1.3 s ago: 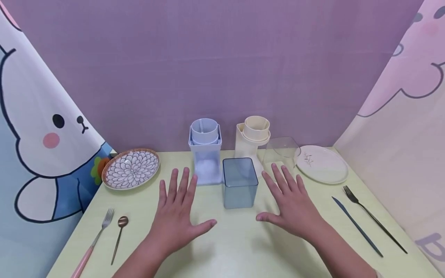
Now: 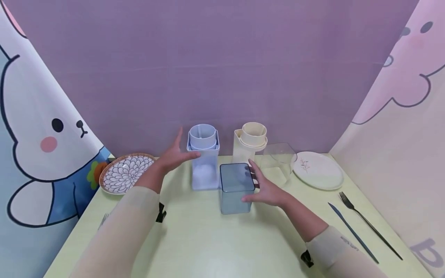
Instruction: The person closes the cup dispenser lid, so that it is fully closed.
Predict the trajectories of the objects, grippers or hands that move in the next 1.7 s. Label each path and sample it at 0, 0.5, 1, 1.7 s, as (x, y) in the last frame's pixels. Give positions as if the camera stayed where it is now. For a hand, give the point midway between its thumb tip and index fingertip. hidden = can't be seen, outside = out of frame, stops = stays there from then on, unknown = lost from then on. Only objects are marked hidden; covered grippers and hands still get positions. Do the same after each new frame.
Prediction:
light blue cup dispenser base: (204, 157) (204, 158) (208, 167) (212, 175)
translucent blue square lid: (236, 188) (240, 190) (251, 164) (235, 125)
left hand: (188, 140) (194, 142) (198, 152) (203, 160)
right hand: (246, 178) (246, 177) (260, 147) (248, 106)

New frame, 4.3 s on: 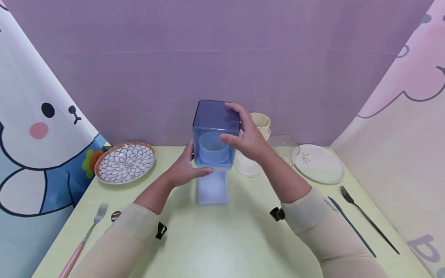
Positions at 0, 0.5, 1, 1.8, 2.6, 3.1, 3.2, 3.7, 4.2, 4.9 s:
light blue cup dispenser base: (213, 169) (213, 168) (214, 169) (216, 168) (216, 169) (218, 169) (218, 169) (218, 169) (219, 169) (207, 149)
translucent blue square lid: (216, 133) (217, 127) (208, 132) (222, 132) (215, 132) (217, 133) (217, 133) (219, 133) (221, 134) (206, 116)
left hand: (205, 152) (205, 151) (208, 154) (208, 151) (210, 151) (211, 151) (212, 151) (211, 152) (212, 151) (197, 134)
right hand: (222, 118) (223, 116) (209, 123) (229, 117) (218, 125) (221, 121) (220, 121) (223, 123) (228, 121) (217, 102)

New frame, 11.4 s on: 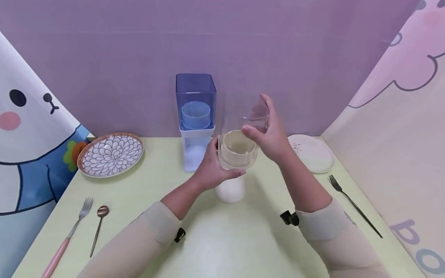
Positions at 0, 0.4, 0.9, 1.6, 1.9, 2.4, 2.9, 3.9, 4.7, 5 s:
cream cup dispenser base: (234, 166) (233, 166) (234, 166) (234, 166) (236, 165) (236, 166) (236, 165) (236, 165) (242, 163) (249, 156)
clear rounded lid: (244, 129) (239, 131) (241, 130) (242, 127) (246, 128) (243, 131) (244, 130) (245, 131) (251, 128) (258, 123)
right hand: (249, 109) (246, 118) (247, 121) (245, 115) (249, 113) (246, 124) (248, 123) (248, 127) (262, 117) (274, 116)

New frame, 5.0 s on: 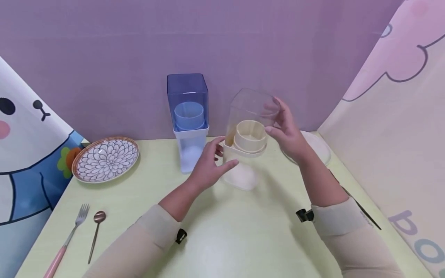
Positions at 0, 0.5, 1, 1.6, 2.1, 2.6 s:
cream cup dispenser base: (244, 154) (244, 154) (245, 154) (248, 163) (245, 164) (244, 164)
left hand: (230, 150) (235, 141) (235, 141) (234, 146) (237, 151) (237, 152)
right hand: (267, 114) (255, 120) (256, 124) (275, 117) (259, 121) (252, 126)

